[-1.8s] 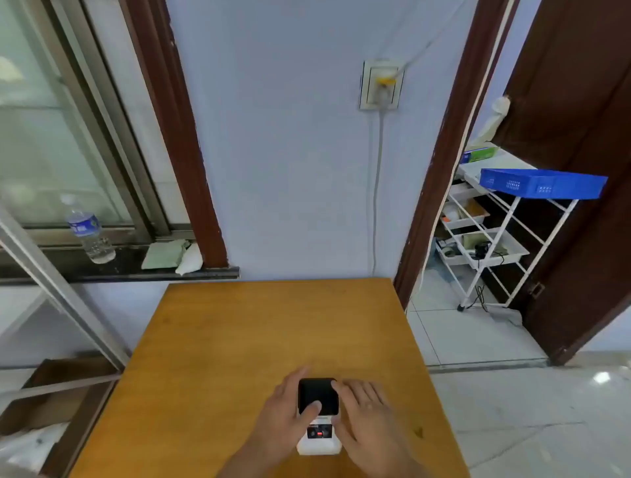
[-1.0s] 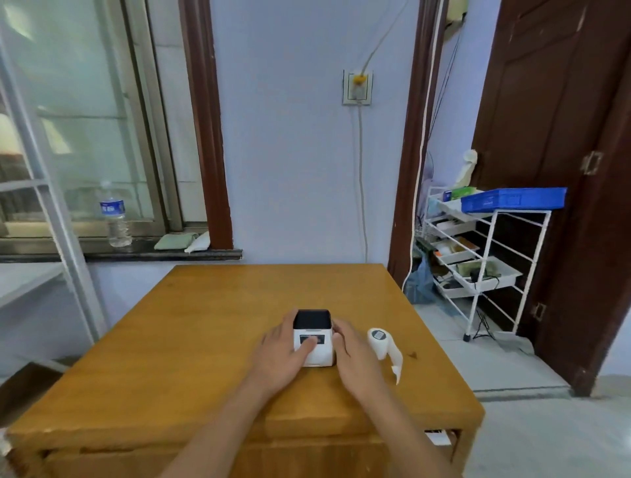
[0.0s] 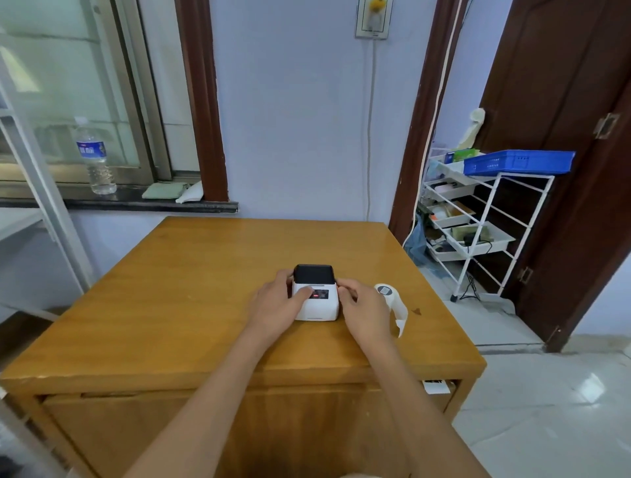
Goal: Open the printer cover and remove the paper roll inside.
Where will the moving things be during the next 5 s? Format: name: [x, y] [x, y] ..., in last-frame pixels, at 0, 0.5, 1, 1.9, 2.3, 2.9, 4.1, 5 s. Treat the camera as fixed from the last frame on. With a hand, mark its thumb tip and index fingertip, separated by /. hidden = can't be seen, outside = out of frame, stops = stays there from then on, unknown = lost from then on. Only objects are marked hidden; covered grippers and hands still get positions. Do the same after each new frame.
black printer cover: [314, 274] [314, 274] [314, 274] [314, 274] [313, 261] [314, 253] stops
thin white paper roll: hidden hidden hidden hidden hidden hidden [322, 265] [360, 287]
right hand: [345, 287]/[337, 279] [344, 290]/[337, 280] [344, 292]/[338, 281] [332, 280]/[336, 282] [332, 251]/[342, 271] [330, 239]/[342, 256] [324, 264]/[329, 269] [359, 290]/[378, 270]

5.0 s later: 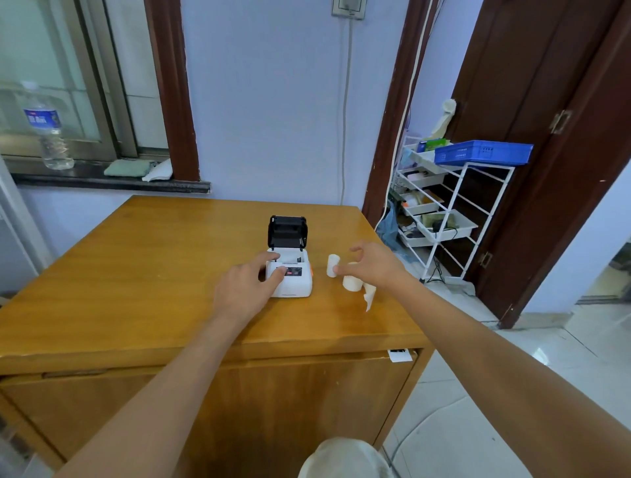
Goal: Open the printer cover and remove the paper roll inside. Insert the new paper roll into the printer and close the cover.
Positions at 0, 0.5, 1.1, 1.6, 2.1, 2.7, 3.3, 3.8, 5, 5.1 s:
thick white label roll with loose tail: [353, 279] [353, 267] [287, 273] [276, 264] [265, 258] [276, 268] [277, 278] [274, 275] [289, 257] [293, 248]
left hand: [280, 264]/[275, 252] [279, 265]/[276, 252] [283, 266]/[281, 259] [275, 260]/[264, 244] [265, 253]/[247, 238] [274, 262]/[273, 258] [281, 266]/[279, 256] [276, 260]/[274, 259] [262, 246]/[267, 256] [264, 258]/[266, 255]
right hand: [331, 269]/[350, 250] [339, 277]/[357, 279] [273, 282]/[282, 257] [274, 280]/[286, 251] [295, 267]/[295, 274] [274, 285]/[281, 256] [273, 293]/[276, 269] [269, 292]/[281, 266] [291, 268]/[297, 251] [295, 258]/[300, 242]

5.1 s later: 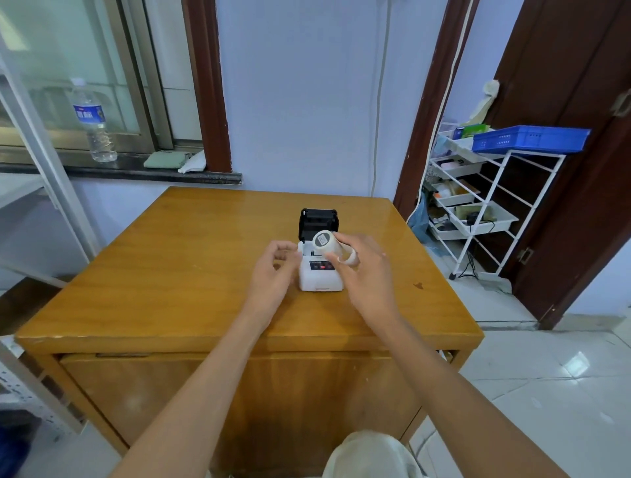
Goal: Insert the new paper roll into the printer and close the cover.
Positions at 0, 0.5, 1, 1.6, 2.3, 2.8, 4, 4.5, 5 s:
black printer cover: [318, 223] [318, 223] [318, 223] [318, 223] [318, 223] [317, 225] [319, 244] stops
left hand: [296, 252]/[298, 249] [321, 264]/[316, 248] [320, 261]/[308, 251] [321, 261]/[308, 253] [332, 272]/[309, 252] [327, 277]/[315, 254] [330, 278]/[307, 254] [330, 277]/[299, 236] [331, 275]/[301, 242]
right hand: [327, 253]/[333, 236] [321, 244]/[320, 232] [327, 250]/[326, 249] [320, 249]/[313, 242] [319, 263]/[320, 256] [337, 226]/[324, 226] [324, 245]/[327, 243] [320, 249]/[325, 240] [321, 250]/[327, 238]

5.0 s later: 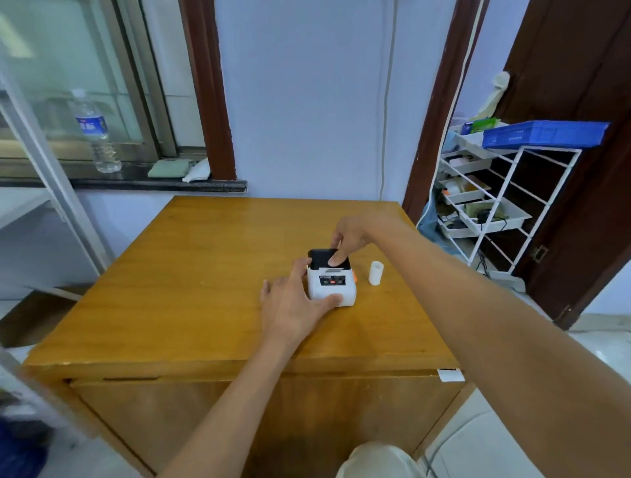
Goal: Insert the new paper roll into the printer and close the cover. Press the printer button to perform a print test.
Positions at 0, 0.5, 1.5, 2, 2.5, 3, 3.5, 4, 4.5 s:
left hand: [341, 293]/[309, 257] [340, 293]/[309, 257] [315, 285]/[306, 273] [318, 285]/[305, 267] [314, 283]/[304, 259] stops
right hand: [331, 265]/[336, 250] [354, 274]/[344, 259] [348, 285]/[345, 272] [341, 287]/[345, 273] [341, 286]/[341, 261] [339, 286]/[341, 262] [339, 286]/[341, 262] [335, 282]/[339, 257] [338, 284]/[344, 258]

